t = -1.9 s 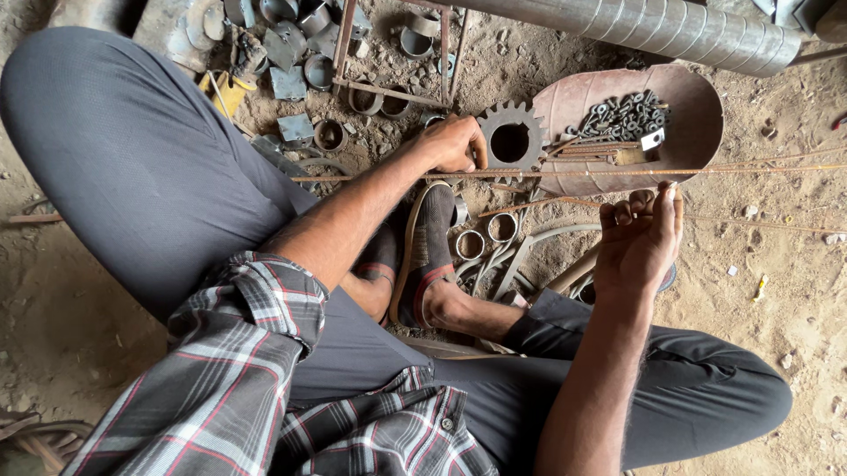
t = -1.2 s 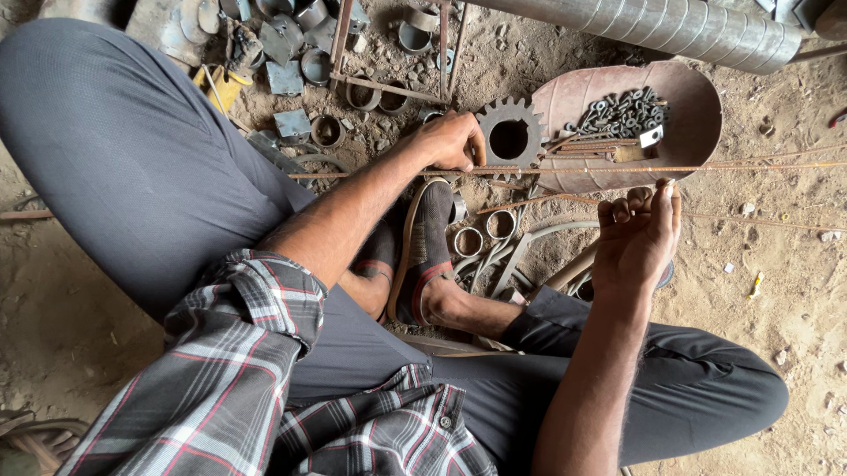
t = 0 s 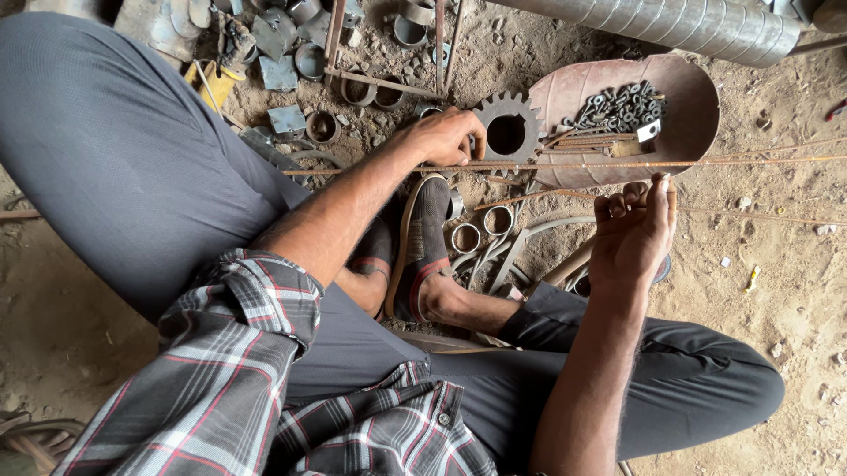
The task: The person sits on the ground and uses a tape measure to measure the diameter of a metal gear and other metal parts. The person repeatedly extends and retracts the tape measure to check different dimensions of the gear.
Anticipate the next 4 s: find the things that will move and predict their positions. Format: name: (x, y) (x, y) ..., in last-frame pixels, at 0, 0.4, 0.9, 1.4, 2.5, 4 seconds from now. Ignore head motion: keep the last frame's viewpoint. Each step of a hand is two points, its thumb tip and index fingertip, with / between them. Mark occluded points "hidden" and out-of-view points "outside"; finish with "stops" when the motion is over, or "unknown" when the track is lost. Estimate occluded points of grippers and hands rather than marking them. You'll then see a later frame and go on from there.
small white chalk piece: (662, 177) (665, 180) (668, 180) (667, 179) (666, 177) (626, 163)
left hand: (459, 159)/(476, 157) (496, 139)/(513, 122) (504, 127)/(513, 121) (471, 162)/(475, 157) (475, 159)/(476, 158) (483, 166)/(477, 156)
right hand: (665, 185)/(656, 178) (667, 186)/(658, 181) (672, 189)/(662, 181) (672, 187)/(663, 180) (670, 186)/(661, 180) (626, 168)/(620, 170)

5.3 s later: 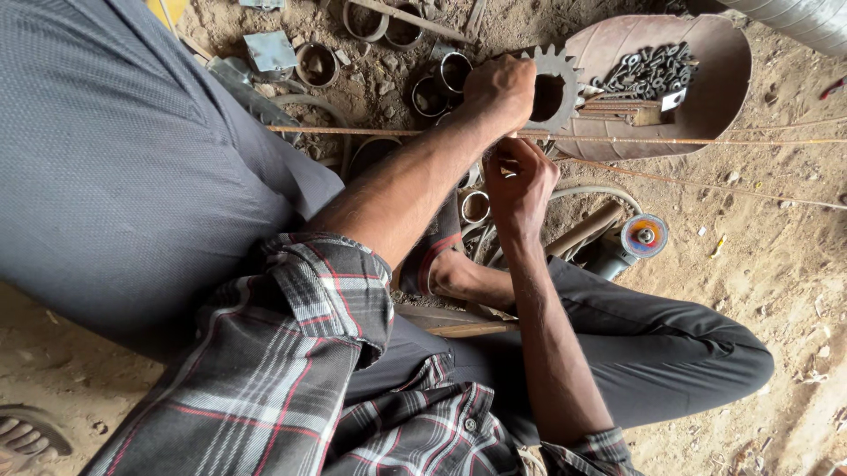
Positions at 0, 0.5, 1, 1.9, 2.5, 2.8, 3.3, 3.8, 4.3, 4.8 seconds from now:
small white chalk piece: hidden hidden (493, 154) (489, 156) (491, 156) (497, 152) (513, 140) hidden hidden hidden
left hand: (512, 85)/(510, 89) (497, 107)/(495, 107) (500, 111)/(497, 104) (504, 137)/(497, 102) (503, 140)/(495, 102) (506, 115)/(499, 101) (506, 107)/(501, 92) (506, 93)/(503, 90) (510, 96)/(506, 85) (512, 96)/(507, 86)
right hand: (491, 154)/(495, 143) (498, 164)/(496, 157) (498, 167)/(499, 154) (497, 171)/(498, 160) (499, 172)/(499, 158) (503, 167)/(503, 157) (517, 153)/(522, 139) (491, 149)/(495, 139) stops

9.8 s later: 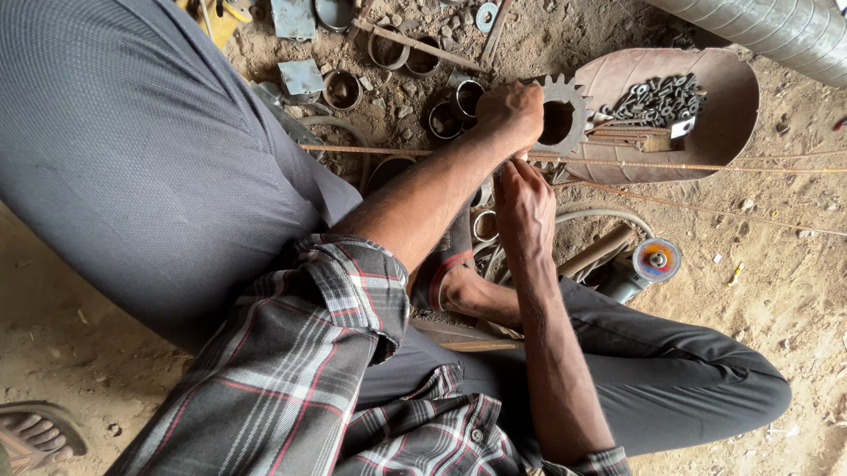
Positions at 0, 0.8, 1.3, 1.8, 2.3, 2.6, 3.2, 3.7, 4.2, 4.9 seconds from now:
long thin rusty metal rod: (586, 161) (586, 162) (586, 163) (589, 160) (639, 154) (630, 156) (610, 164) (595, 169) stops
short rusty metal rod: hidden hidden hidden hidden (560, 141) (547, 145) (534, 153) (523, 160) (515, 169) (505, 166)
left hand: (520, 129)/(516, 113) (523, 118)/(519, 113) (523, 120)/(519, 116) (524, 122)/(520, 115) (544, 143)/(545, 129) (536, 149)/(536, 137) (513, 144)/(513, 131) (520, 169)/(521, 147) (521, 173)/(526, 161) (523, 170)/(528, 164)
right hand: (500, 172)/(504, 170) (511, 164)/(513, 158) (502, 165)/(510, 160) (507, 167)/(510, 161) (624, 176)/(628, 166) (626, 180)/(630, 168) (622, 173)/(622, 154) (626, 167)/(624, 162) (631, 171)/(631, 165) (594, 171)/(593, 163)

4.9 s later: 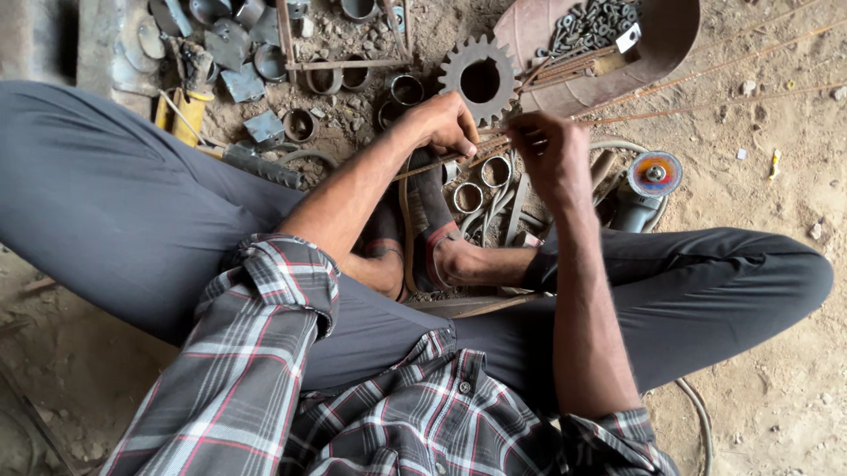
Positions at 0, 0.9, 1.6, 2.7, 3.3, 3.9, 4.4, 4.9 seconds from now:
long thin rusty metal rod: (556, 119) (556, 119) (556, 119) (535, 125) stops
right hand: (510, 129)/(508, 123) (481, 177)/(478, 166) (510, 172)/(510, 162) (457, 160)/(455, 154) (434, 162)/(431, 151) (435, 162)/(438, 157) stops

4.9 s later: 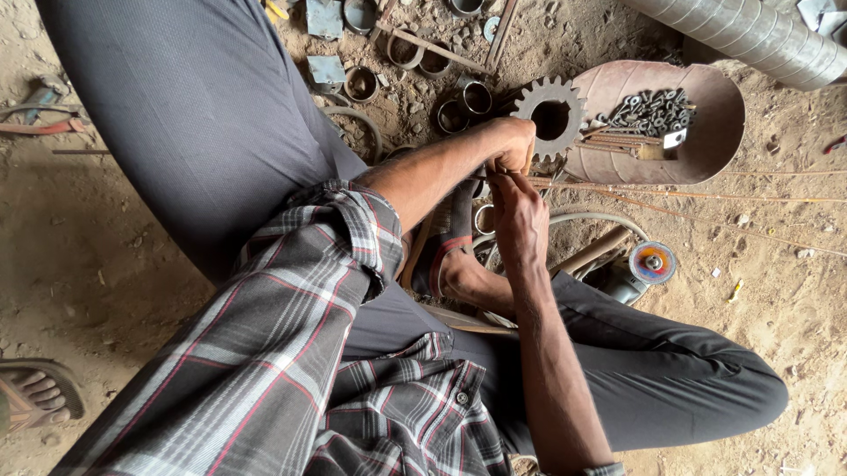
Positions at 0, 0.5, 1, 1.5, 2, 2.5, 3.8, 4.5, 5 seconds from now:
long thin rusty metal rod: (576, 186) (575, 186) (576, 187) (576, 184) (578, 186) (582, 182) (603, 155) (604, 164) (599, 169)
short rusty metal rod: (496, 178) (497, 179) (497, 178) (498, 177) (501, 179) (498, 178) (512, 177) stops
left hand: (515, 179)/(516, 169) (512, 178)/(512, 166) (511, 177)/(515, 169) (510, 175)/(519, 171) (507, 174)/(520, 173) (508, 174)/(517, 169) (491, 148)/(497, 139) stops

